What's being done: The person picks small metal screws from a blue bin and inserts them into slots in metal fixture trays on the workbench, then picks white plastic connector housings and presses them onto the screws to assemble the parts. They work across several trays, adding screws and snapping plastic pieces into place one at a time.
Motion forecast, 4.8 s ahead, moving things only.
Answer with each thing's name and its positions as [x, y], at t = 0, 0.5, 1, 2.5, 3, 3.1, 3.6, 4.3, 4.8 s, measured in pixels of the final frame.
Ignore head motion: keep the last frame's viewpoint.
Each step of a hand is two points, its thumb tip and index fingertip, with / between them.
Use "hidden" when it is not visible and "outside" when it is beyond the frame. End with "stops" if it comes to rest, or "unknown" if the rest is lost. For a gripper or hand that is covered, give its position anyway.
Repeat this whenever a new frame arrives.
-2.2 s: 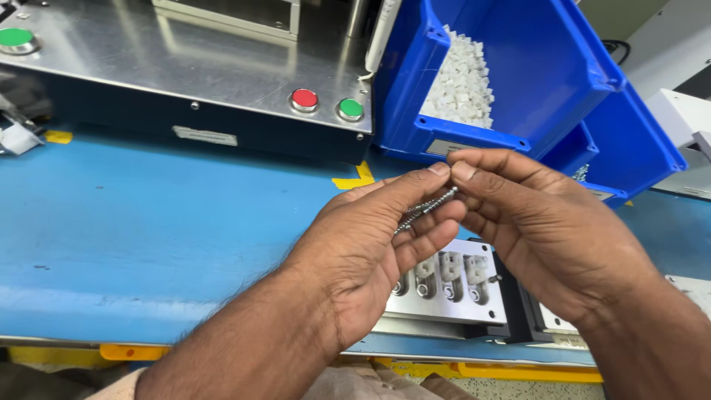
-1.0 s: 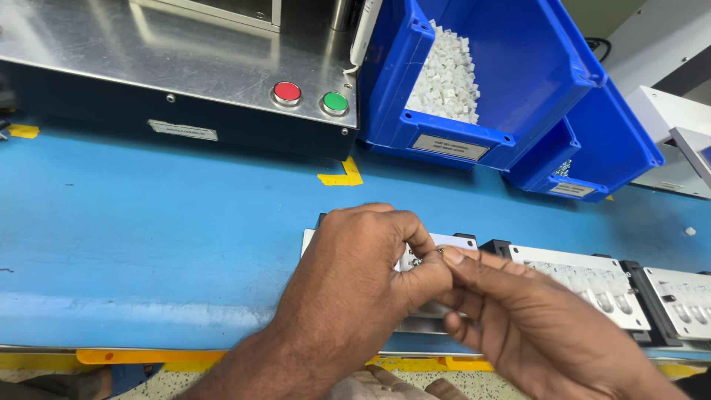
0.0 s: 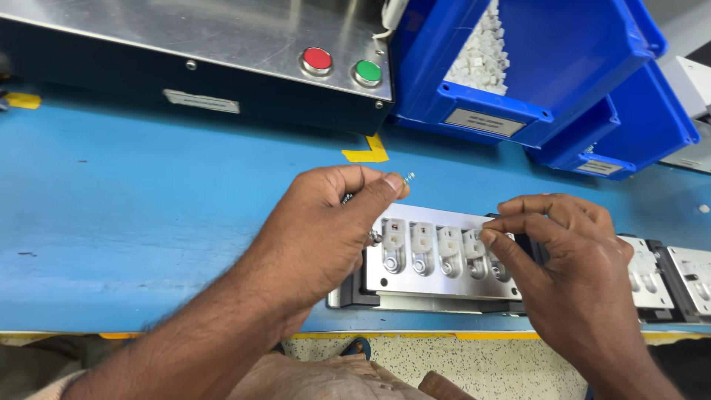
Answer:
bunch of small metal springs: [349, 200] [351, 203] [354, 205] [299, 190] [291, 185] hidden hidden hidden hidden
small metal spring: hidden [387, 196] [485, 187] hidden hidden hidden hidden hidden hidden
small metal spring: hidden hidden hidden [368, 177] [356, 171] [346, 172] [361, 185] [419, 144] [404, 157]
left hand: [395, 184]/[407, 210] [390, 202]/[401, 236] [371, 167]/[384, 186] [342, 176]/[353, 214] [328, 167]/[323, 225] [328, 155]/[314, 222] [333, 148]/[342, 215] [371, 128]/[396, 184] [366, 138]/[386, 195]
right hand: [490, 241]/[496, 233] [485, 252]/[502, 210] [523, 177]/[542, 168] [406, 167]/[397, 174] [373, 183]/[379, 163] [361, 202]/[379, 169] [395, 163]/[384, 169] [439, 155]/[451, 133] [409, 186]/[420, 177]

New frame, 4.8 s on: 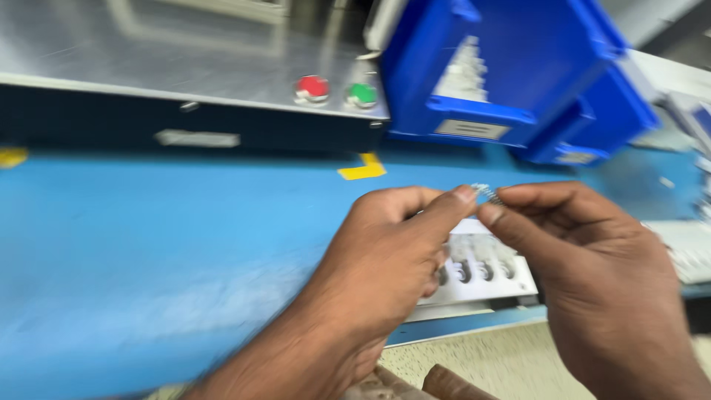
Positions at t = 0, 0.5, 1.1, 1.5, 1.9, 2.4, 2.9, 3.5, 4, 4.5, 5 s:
bunch of small metal springs: hidden [546, 287] outside outside outside outside [454, 386] [532, 375] [582, 368] [556, 345] [534, 324]
small metal spring: [489, 196] [621, 302] outside outside outside outside [536, 386] [570, 393] [648, 388] outside [615, 341]
left hand: [471, 188]/[480, 231] [643, 309]/[600, 323] outside outside outside outside [513, 371]/[490, 391] [527, 345]/[512, 366] [626, 353]/[591, 365] [664, 358]/[643, 370] [590, 343]/[570, 340]
right hand: [492, 219]/[491, 207] [627, 320]/[610, 314] outside outside unknown

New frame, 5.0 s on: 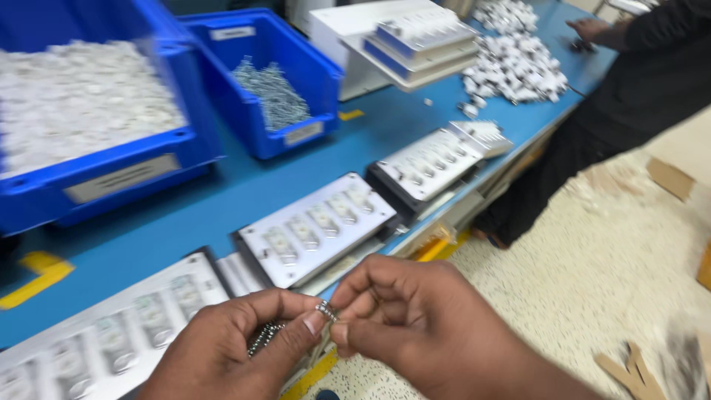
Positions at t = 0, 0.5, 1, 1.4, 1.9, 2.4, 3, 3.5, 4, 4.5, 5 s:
bunch of small metal springs: [264, 338] outside outside outside hidden hidden hidden outside outside hidden hidden
small metal spring: [328, 311] outside [17, 358] [145, 313] [102, 282] [88, 314] [69, 327] [50, 338] hidden hidden hidden
small metal spring: hidden hidden hidden outside outside outside outside [32, 312] [15, 351] hidden hidden
small metal spring: hidden hidden hidden hidden hidden hidden hidden hidden outside outside [176, 249]
left hand: [321, 322]/[324, 321] outside outside/[1, 398] outside outside outside outside/[0, 369] outside outside outside [74, 263]/[113, 296]
right hand: [333, 332]/[326, 310] [97, 370]/[114, 330] [67, 371]/[81, 314] [152, 322]/[167, 291] [91, 287]/[107, 268] [88, 308]/[101, 291] [85, 334]/[93, 301] [44, 309]/[55, 293] [44, 349]/[30, 339] outside [216, 239]/[234, 223]

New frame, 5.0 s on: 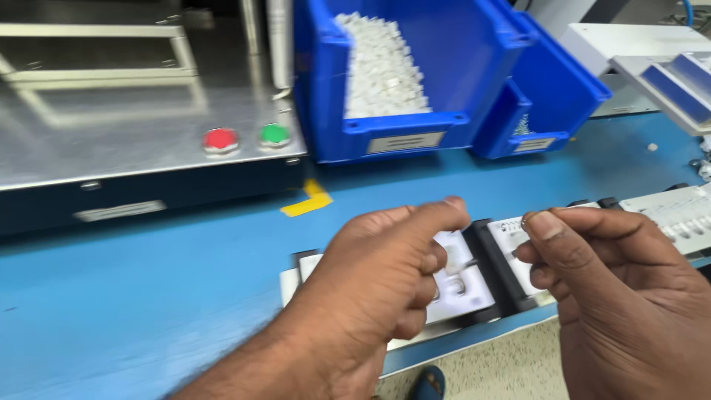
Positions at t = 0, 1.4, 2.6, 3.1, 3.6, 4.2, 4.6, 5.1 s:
bunch of small metal springs: hidden [654, 160] [690, 161] outside outside outside [705, 147] [678, 148]
small metal spring: [524, 223] hidden [662, 55] [703, 53] outside stops
small metal spring: hidden hidden [710, 123] outside outside outside outside outside
left hand: [457, 206]/[458, 244] [660, 138]/[652, 144] [696, 130]/[676, 134] outside outside outside outside [682, 134]/[680, 143]
right hand: [548, 226]/[557, 216] outside [679, 48]/[671, 48] outside outside outside outside outside

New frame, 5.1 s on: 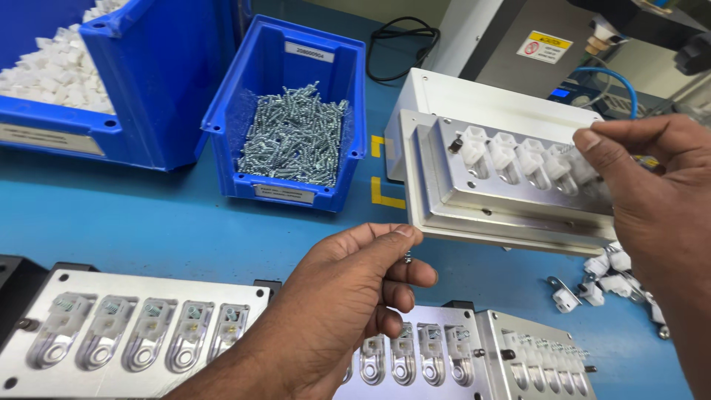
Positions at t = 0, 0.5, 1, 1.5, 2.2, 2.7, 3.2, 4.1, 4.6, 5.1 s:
bunch of small metal springs: [407, 257] [356, 242] [309, 228] [264, 215] [402, 148] hidden hidden hidden hidden hidden
small metal spring: hidden [425, 235] [474, 238] [543, 141] [539, 141] stops
small metal spring: hidden hidden hidden hidden hidden [451, 213] [577, 71] [530, 113] [505, 135] [505, 135]
small metal spring: hidden hidden hidden hidden hidden hidden [357, 177] [417, 190] [479, 207] [483, 126]
left hand: [408, 238]/[421, 251] [419, 244]/[427, 261] [458, 229]/[478, 256] [269, 180]/[291, 196] [385, 161]/[408, 197] [433, 185]/[468, 219] [349, 162]/[363, 155] [392, 196]/[403, 179] [452, 204]/[413, 159] [354, 210]/[333, 166]
right hand: [587, 139]/[600, 137] [575, 176]/[578, 147] [501, 255]/[507, 242] [560, 141]/[567, 132] [542, 154]/[540, 134] [489, 200]/[483, 175] [582, 44]/[584, 30] [515, 148]/[507, 115] [499, 213]/[487, 193] [496, 120]/[507, 118]

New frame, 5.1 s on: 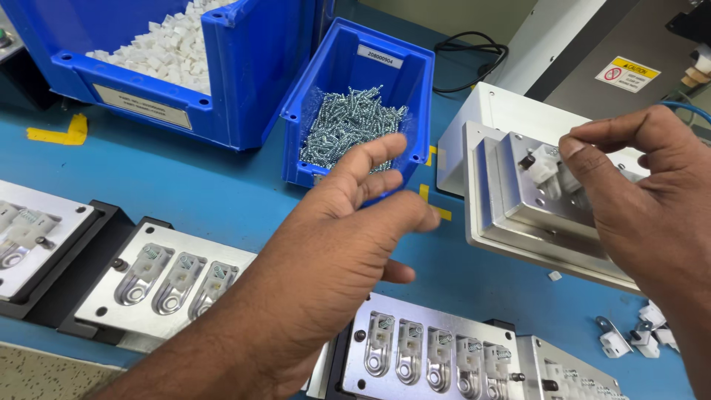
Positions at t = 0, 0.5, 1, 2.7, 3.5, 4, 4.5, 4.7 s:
handful of white plastic caps: hidden hidden hidden hidden hidden [306, 191] [358, 256] [379, 253]
small white plastic cap: hidden hidden hidden hidden hidden [674, 179] [634, 173] [632, 177]
left hand: [419, 214]/[396, 169] [370, 132]/[353, 113] [226, 26]/[231, 20] [506, 226]/[470, 249] [666, 311]/[643, 344] [286, 154]/[316, 147] [355, 209]/[376, 216] [382, 213]/[397, 210]
right hand: [572, 145]/[585, 145] [569, 148]/[577, 146] [578, 156]/[582, 116] [663, 294]/[696, 226] outside/[703, 330] [696, 188]/[684, 177] [652, 178]/[642, 168] [675, 188]/[642, 176]

